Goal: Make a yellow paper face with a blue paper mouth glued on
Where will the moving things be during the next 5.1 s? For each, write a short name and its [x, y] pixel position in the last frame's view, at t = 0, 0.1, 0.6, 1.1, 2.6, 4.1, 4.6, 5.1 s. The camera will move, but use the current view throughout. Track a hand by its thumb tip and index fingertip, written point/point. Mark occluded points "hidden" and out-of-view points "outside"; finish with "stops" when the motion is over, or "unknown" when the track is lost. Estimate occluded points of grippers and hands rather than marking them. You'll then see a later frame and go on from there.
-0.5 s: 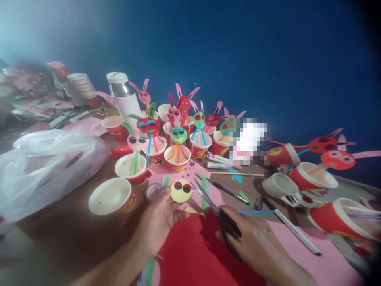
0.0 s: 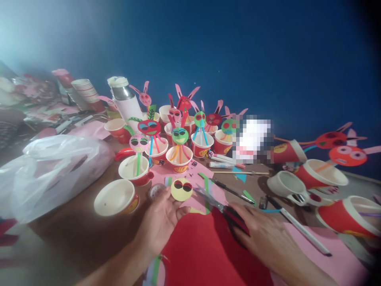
black-handled scissors: [224, 210] [231, 204] [245, 210] [240, 214] [245, 216] stops
yellow paper face: [182, 189] [182, 191] [182, 195] [190, 202] [219, 202] [218, 206] [217, 209] [227, 201]
left hand: [174, 188]/[175, 187] [175, 188]/[174, 189] [177, 189]/[172, 192] [185, 196]/[182, 197] [180, 193]/[174, 215] unknown
right hand: [239, 223]/[229, 208] [247, 219]/[238, 204] [266, 226]/[255, 217] [247, 222]/[242, 223] [229, 206]/[235, 220] [225, 214]/[228, 222] [225, 217]/[228, 225] [234, 208]/[237, 220]

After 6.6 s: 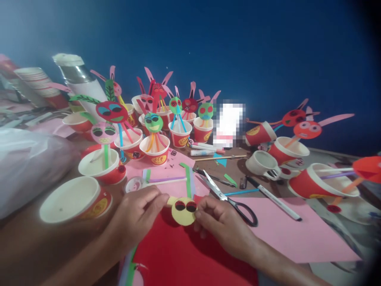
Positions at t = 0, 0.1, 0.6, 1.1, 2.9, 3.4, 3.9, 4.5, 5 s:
yellow paper face: [185, 211] [187, 208] [181, 219] [175, 221] stops
blue paper scrap: [221, 160] [221, 160] [221, 160] [221, 160] [221, 160] [216, 158] [195, 179] [187, 200] [181, 198]
left hand: [165, 197]/[165, 209] [165, 195]/[165, 208] [170, 211]/[165, 222] [161, 213]/[159, 225] unknown
right hand: [196, 212]/[199, 224] [197, 209]/[201, 221] [193, 221]/[199, 234] [194, 227]/[196, 239] [233, 168]/[227, 170] [222, 166]/[221, 162] [209, 183]/[205, 191] [198, 193]/[186, 190] [195, 180]/[187, 184]

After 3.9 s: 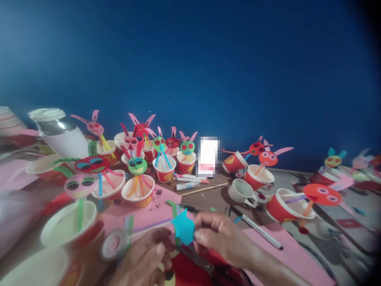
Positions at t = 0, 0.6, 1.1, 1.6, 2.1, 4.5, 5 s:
black-handled scissors: [205, 267] [205, 267] [205, 267] [205, 267] [205, 267] [188, 251] [184, 269]
blue paper scrap: [183, 227] [177, 258] [170, 255] [188, 228] [179, 246] [162, 236] [156, 230]
right hand: [197, 230]/[194, 240] [187, 246]/[175, 245] [184, 227]/[176, 233] [193, 211]/[194, 226] [185, 225]/[187, 238] [196, 275]/[184, 261] outside

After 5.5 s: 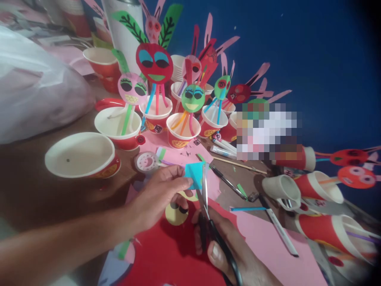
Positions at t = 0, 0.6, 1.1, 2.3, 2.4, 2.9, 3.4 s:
black-handled scissors: [206, 213] [205, 214] [205, 213] [221, 206] [223, 204] [220, 202] [225, 192]
blue paper scrap: [195, 176] [196, 180] [197, 180] [180, 151] [183, 153] [190, 162] [190, 160]
left hand: [194, 181]/[191, 182] [196, 186]/[194, 188] [193, 183]/[194, 188] [182, 166]/[184, 169] [185, 169]/[186, 171] [198, 178]/[192, 178] [196, 174]/[188, 177]
right hand: [204, 253]/[196, 223] [201, 251]/[197, 230] [201, 246]/[200, 232] [220, 237]/[211, 220] [215, 231]/[213, 209] [213, 228]/[220, 212] [237, 214]/[226, 194]

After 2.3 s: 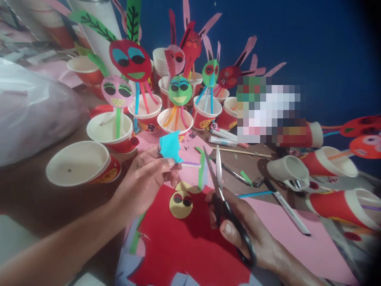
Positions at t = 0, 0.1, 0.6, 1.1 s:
black-handled scissors: [220, 195] [223, 192] [219, 191] [224, 181]
blue paper scrap: [170, 147] [173, 149] [183, 156] [183, 154]
left hand: [175, 162]/[175, 164] [178, 163]/[179, 166] [192, 171]/[187, 171] [190, 168]/[183, 171]
right hand: [219, 224]/[213, 209] [216, 219]/[214, 199] [216, 217]/[222, 200] [240, 201]/[228, 183]

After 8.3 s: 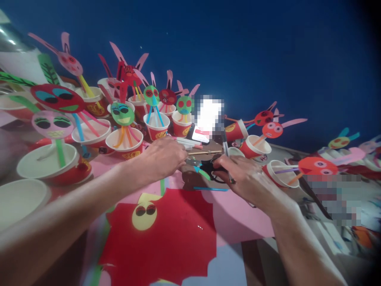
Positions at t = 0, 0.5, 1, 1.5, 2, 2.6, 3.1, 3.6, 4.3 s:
black gel pen: [227, 160] [213, 161] [218, 161] [220, 161] [167, 223] [183, 207] [182, 218] [171, 225] [175, 235]
clear pen cap with black clip: hidden hidden hidden hidden hidden [129, 241] [123, 235] [130, 240] [128, 253]
left hand: [189, 163]/[184, 165] [133, 209]/[144, 203] [127, 238]/[142, 233] [132, 258]/[144, 253] [148, 261]/[159, 259] [126, 240]/[137, 231] [118, 239]/[131, 230] [124, 242]/[136, 231] [131, 254]/[145, 243]
right hand: [221, 170]/[216, 169] [210, 176]/[208, 176] [214, 171]/[210, 172] [220, 172]/[215, 172] [168, 252]/[158, 257] [216, 189]/[178, 183] [186, 213]/[173, 223] [176, 221]/[162, 234] [166, 229]/[163, 238]

